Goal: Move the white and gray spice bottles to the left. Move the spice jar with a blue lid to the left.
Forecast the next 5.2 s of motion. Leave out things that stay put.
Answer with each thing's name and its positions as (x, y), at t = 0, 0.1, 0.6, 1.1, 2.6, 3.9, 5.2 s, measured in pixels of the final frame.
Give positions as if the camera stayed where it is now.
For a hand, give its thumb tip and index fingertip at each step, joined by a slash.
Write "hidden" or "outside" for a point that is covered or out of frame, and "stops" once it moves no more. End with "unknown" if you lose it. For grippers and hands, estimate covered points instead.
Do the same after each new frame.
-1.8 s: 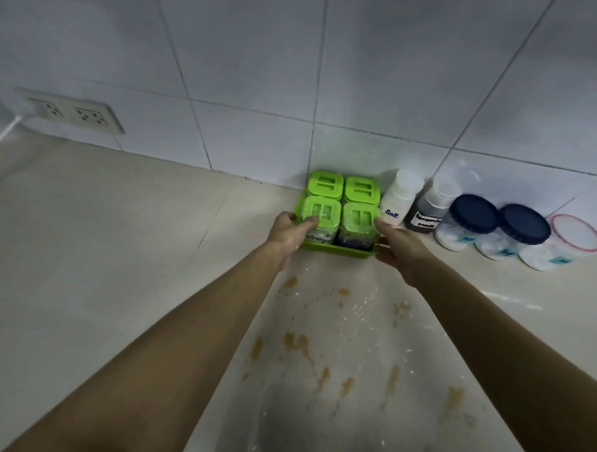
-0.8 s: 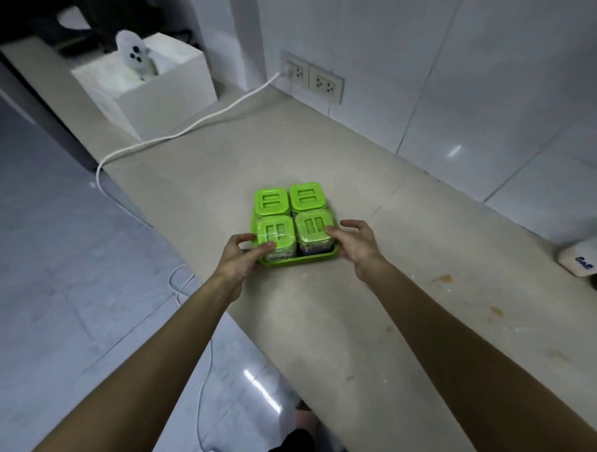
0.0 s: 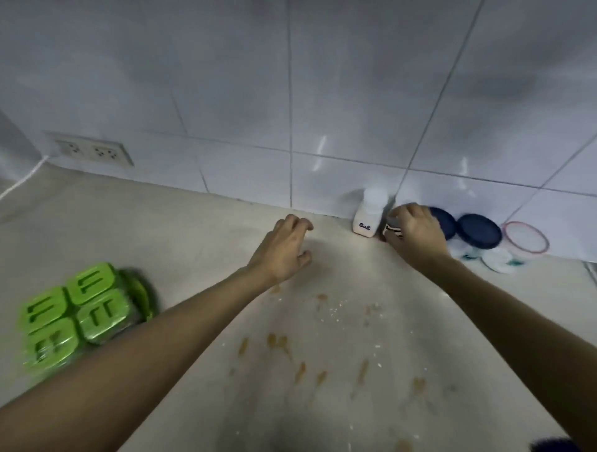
white salt bottle: (370, 213) (370, 213) (369, 219) (318, 229) (136, 251) stops
gray spice bottle: (393, 224) (393, 224) (399, 219) (372, 223) (177, 231) stops
spice jar with blue lid: (445, 226) (445, 226) (445, 226) (445, 226) (445, 226) (409, 234) (164, 278)
spice jar with blue lid: (476, 236) (476, 236) (476, 236) (476, 236) (476, 236) (439, 240) (210, 259)
left hand: (308, 251)/(309, 223) (334, 237)/(338, 205) (376, 212)/(383, 187) (318, 222)/(318, 199) (206, 263)/(204, 244) (428, 237)/(416, 206) (168, 284)/(151, 266)
right hand: (389, 233)/(396, 218) (401, 223)/(407, 204) (404, 214)/(408, 193) (365, 217)/(369, 192) (265, 254)/(276, 232) (445, 252)/(461, 221) (191, 275)/(205, 235)

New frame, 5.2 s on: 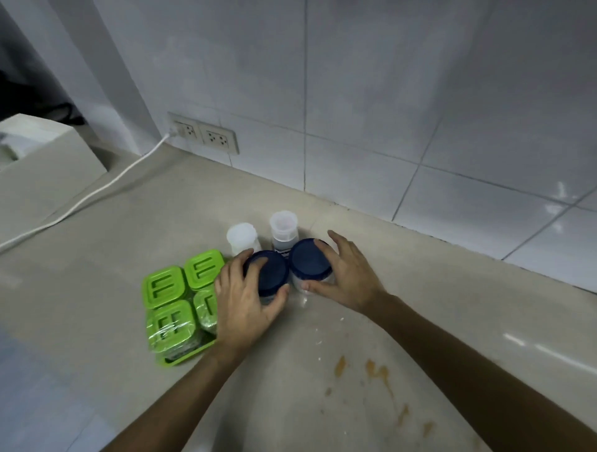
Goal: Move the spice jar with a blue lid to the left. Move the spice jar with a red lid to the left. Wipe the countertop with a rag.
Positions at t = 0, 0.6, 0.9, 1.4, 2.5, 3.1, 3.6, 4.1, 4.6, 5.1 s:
spice jar with red lid: outside outside outside outside (285, 320) (280, 315) stops
dark blue rag: hidden outside outside outside outside outside outside outside outside (358, 449)
left hand: (283, 288)/(266, 265) (564, 366)/(539, 329) outside/(578, 327) outside/(579, 327) (262, 427)/(259, 397) outside outside outside outside (264, 423)/(265, 385)
right hand: (303, 282)/(317, 240) outside outside outside (270, 349)/(291, 309) outside outside outside outside outside/(363, 429)

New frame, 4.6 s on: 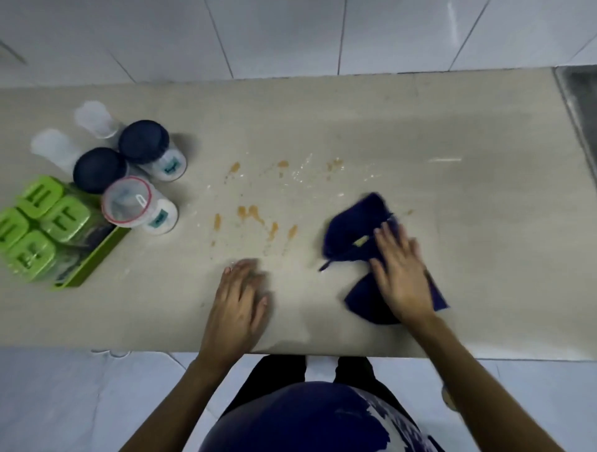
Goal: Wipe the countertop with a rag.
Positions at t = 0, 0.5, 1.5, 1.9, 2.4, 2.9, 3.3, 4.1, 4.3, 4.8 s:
dark blue rag: (378, 261) (279, 278) (334, 234) (231, 261) (266, 221) (334, 177) (251, 200) (375, 227) (509, 245) (355, 219)
left hand: (264, 293)/(261, 274) (165, 287)/(158, 264) (146, 284)/(142, 263) (147, 284)/(144, 264) (151, 283)/(147, 264) (194, 254)/(189, 230) (196, 256)/(192, 236) (289, 248)/(282, 225) (298, 251)/(289, 224) (299, 249)/(288, 225)
right hand: (376, 259)/(382, 231) (241, 282)/(243, 254) (290, 232)/(298, 212) (199, 258)/(201, 237) (223, 219)/(229, 198) (299, 172)/(310, 154) (227, 193)/(228, 174) (379, 228)/(384, 207) (492, 241)/(501, 225) (355, 219)/(350, 197)

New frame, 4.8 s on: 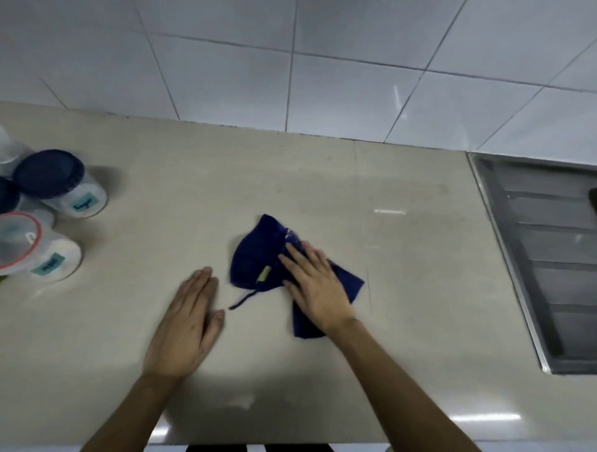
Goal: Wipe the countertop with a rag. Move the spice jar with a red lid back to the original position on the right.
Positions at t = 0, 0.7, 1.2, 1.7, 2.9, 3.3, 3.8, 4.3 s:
dark blue rag: (291, 275) (371, 251) (261, 246) (326, 203) (297, 293) (413, 338) (410, 316) (410, 316)
left hand: (222, 309)/(214, 278) (224, 309)/(215, 279) (223, 309)/(214, 275) (224, 308)/(214, 279) (235, 311)/(224, 281) (276, 324)/(265, 293) (137, 330)/(139, 312) (53, 335)/(50, 317)
right hand: (287, 277)/(286, 252) (367, 251)/(378, 233) (251, 249)/(249, 225) (301, 200)/(307, 183) (304, 310)/(302, 282) (414, 346)/(419, 321) (283, 320)/(287, 294) (9, 292)/(11, 234)

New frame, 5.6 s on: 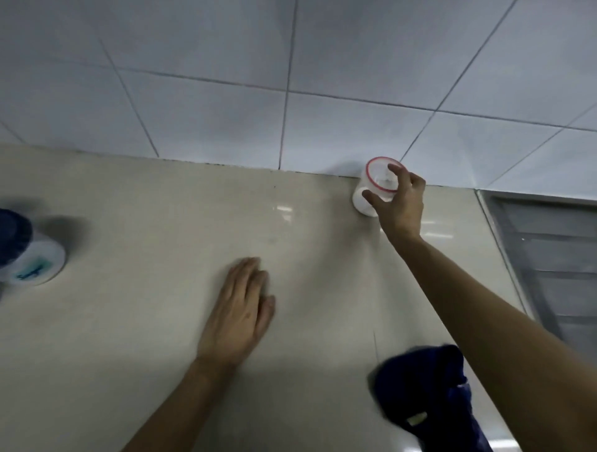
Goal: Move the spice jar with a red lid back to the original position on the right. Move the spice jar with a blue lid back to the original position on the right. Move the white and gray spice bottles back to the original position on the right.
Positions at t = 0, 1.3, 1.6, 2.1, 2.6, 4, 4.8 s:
gray spice bottle: outside outside outside outside outside outside (6, 224)
spice jar with blue lid: hidden outside outside (93, 256) (281, 194) (321, 170) (321, 170)
spice jar with blue lid: (26, 248) (26, 248) (17, 244) (224, 204) (343, 184) (363, 181) (363, 181)
spice jar with red lid: (378, 186) hidden hidden (395, 177) stops
left hand: (268, 297)/(260, 275) outside outside (72, 264)/(42, 223) (295, 193)/(276, 169) outside outside
right hand: (363, 192)/(389, 167) (20, 282)/(50, 206) outside (194, 229)/(212, 181) (332, 196)/(354, 170) (136, 241)/(139, 214) outside

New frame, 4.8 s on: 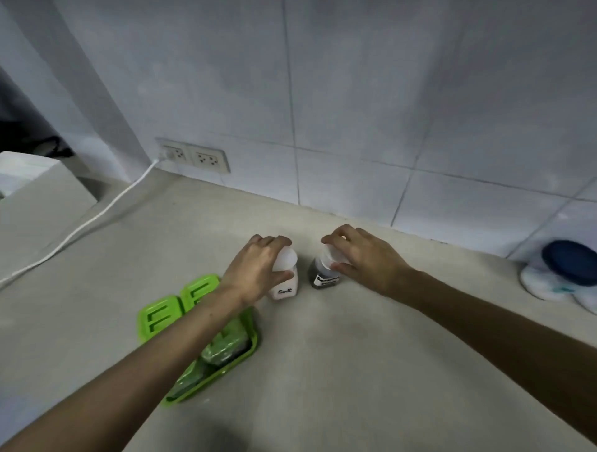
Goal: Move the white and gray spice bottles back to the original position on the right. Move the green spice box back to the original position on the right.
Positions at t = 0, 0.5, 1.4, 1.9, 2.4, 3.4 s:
green spice box tray: (194, 331) (194, 331) (194, 331) (194, 331) (216, 324) (394, 258)
white salt bottle: (285, 275) (428, 267) (467, 239) (472, 242) stops
gray spice bottle: (326, 267) (499, 261) (523, 253) stops
left hand: (293, 269)/(290, 237) (467, 262)/(467, 231) (497, 240)/(493, 212) (328, 366)/(330, 354) (159, 365)/(157, 366) (385, 251)/(383, 262)
right hand: (332, 262)/(323, 238) (513, 254)/(512, 227) (552, 261)/(548, 245) (371, 348)/(368, 334) (226, 324)/(243, 315) (445, 266)/(461, 277)

